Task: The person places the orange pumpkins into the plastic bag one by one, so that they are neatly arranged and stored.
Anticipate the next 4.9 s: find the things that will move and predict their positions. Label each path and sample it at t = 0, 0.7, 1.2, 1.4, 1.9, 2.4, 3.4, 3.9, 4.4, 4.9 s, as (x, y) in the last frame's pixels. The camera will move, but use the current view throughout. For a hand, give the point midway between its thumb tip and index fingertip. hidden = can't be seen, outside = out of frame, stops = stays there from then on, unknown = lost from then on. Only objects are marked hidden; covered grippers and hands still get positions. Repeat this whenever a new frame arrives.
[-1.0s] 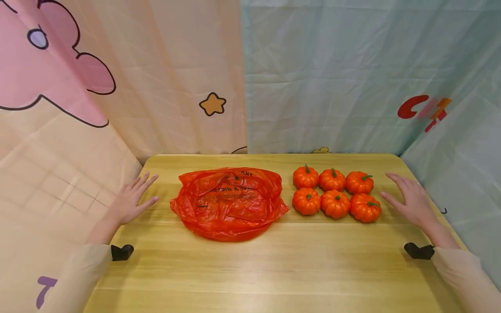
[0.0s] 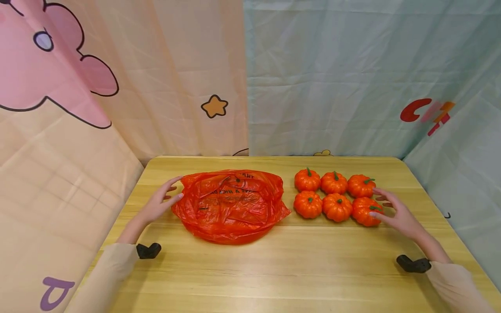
small orange pumpkin: (366, 212) (366, 212) (368, 211) (368, 212) (368, 212) (369, 212) (370, 200) (355, 193) (328, 187) (297, 185)
left hand: (179, 187) (186, 191) stops
right hand: (372, 203) (366, 207) (365, 208) (365, 209) (364, 210) (366, 210) (366, 199) (350, 192) (323, 187) (292, 185)

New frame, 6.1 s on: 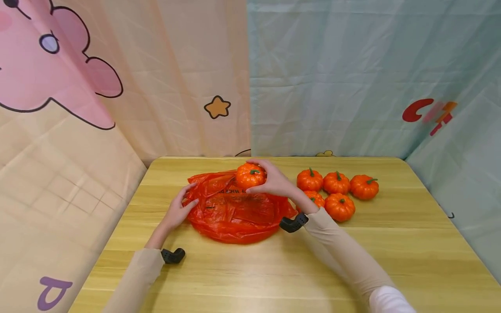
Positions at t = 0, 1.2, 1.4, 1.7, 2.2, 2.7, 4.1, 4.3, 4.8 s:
small orange pumpkin: (250, 177) (220, 186) (218, 186) (215, 186) stops
right hand: (245, 176) (215, 186) (213, 187) (212, 186) (208, 187) (208, 187) (246, 185) (258, 184) (298, 186)

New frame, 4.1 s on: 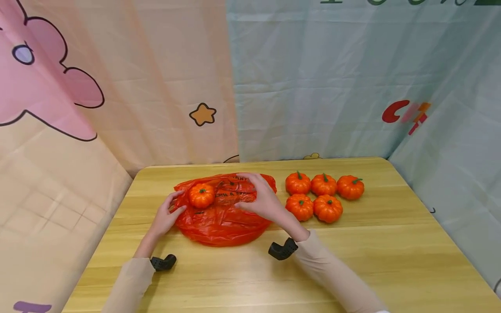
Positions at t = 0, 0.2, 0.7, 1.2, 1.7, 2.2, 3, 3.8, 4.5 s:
right hand: (234, 191) (245, 190) (285, 189) (330, 192) (357, 190) (360, 183) (358, 188) (355, 188) (361, 188)

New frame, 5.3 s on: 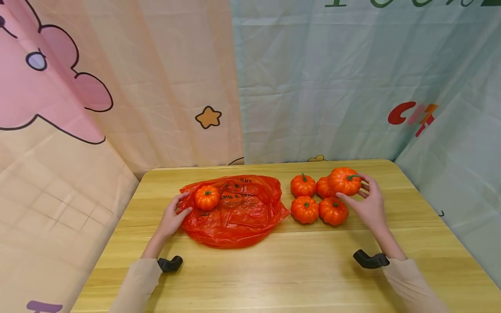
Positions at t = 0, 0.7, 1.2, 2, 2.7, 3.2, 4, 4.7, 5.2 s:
small orange pumpkin: (344, 182) (305, 180) (275, 179) (239, 189) (231, 192) stops
right hand: (349, 184) (309, 182) (276, 182) (240, 188) (230, 192) (232, 192) (231, 192) (234, 192) (238, 192)

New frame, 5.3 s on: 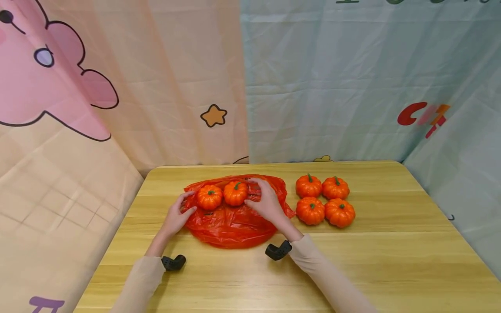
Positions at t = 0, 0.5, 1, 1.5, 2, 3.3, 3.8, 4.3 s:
right hand: (245, 191) (258, 190) (277, 190) (298, 192) (319, 195) (344, 207) (342, 209) (340, 211)

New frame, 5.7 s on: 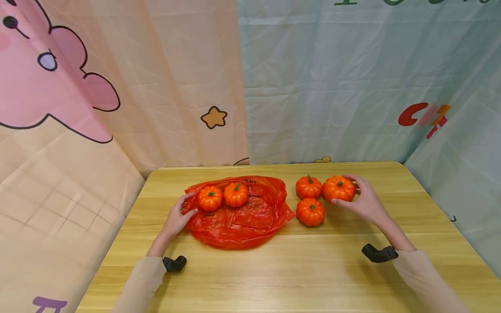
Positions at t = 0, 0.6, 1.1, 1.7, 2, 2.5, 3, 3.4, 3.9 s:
small orange pumpkin: (339, 190) (311, 179) (291, 175) (268, 183) (262, 188) stops
right hand: (338, 188) (310, 177) (288, 175) (265, 183) (259, 188) stops

